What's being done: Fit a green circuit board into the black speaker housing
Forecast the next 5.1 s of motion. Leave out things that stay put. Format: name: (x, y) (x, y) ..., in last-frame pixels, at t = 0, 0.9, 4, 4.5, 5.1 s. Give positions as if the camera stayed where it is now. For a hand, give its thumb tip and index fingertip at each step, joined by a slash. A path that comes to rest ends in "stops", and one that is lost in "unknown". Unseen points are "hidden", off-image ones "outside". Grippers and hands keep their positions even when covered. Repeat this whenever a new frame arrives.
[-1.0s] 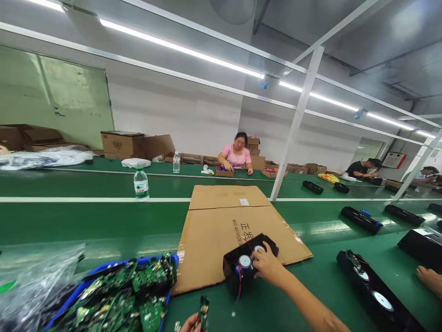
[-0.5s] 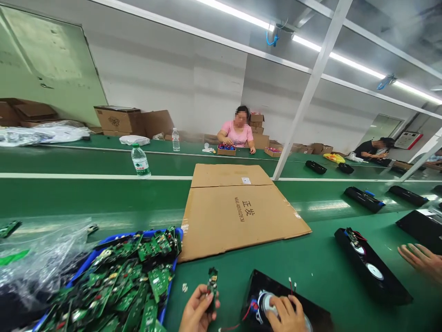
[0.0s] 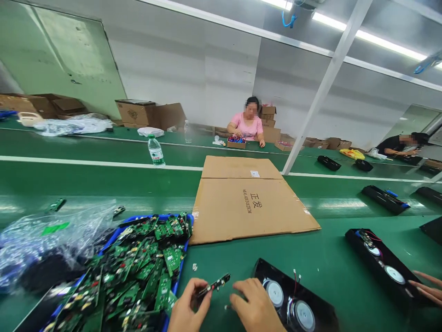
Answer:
small green circuit board: (213, 286) (227, 299) (277, 297) (277, 292) (276, 289)
left hand: (213, 289)/(208, 290) (224, 297)/(228, 292) (270, 296)/(278, 289) (271, 293)/(282, 288) (270, 286)/(276, 285)
right hand: (235, 294)/(235, 302) (239, 296)/(234, 307) (286, 289)/(289, 303) (285, 292)/(279, 285) (287, 288)/(283, 289)

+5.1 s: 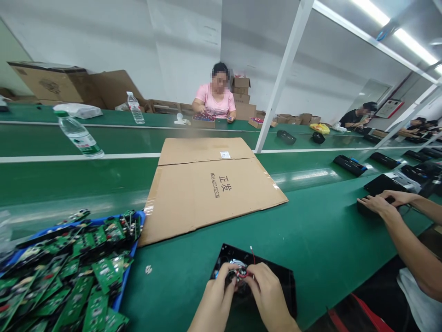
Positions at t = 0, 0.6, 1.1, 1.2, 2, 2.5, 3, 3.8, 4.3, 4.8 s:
left hand: (232, 274)/(239, 270) (232, 284)/(242, 273) unknown
right hand: (248, 272)/(244, 275) (245, 277)/(244, 284) (244, 275)/(241, 277) (244, 275)/(240, 278) (260, 266)/(255, 268) (254, 276)/(251, 286) (251, 283)/(249, 288) (250, 279)/(246, 284) (252, 280)/(246, 274) (248, 286)/(247, 274)

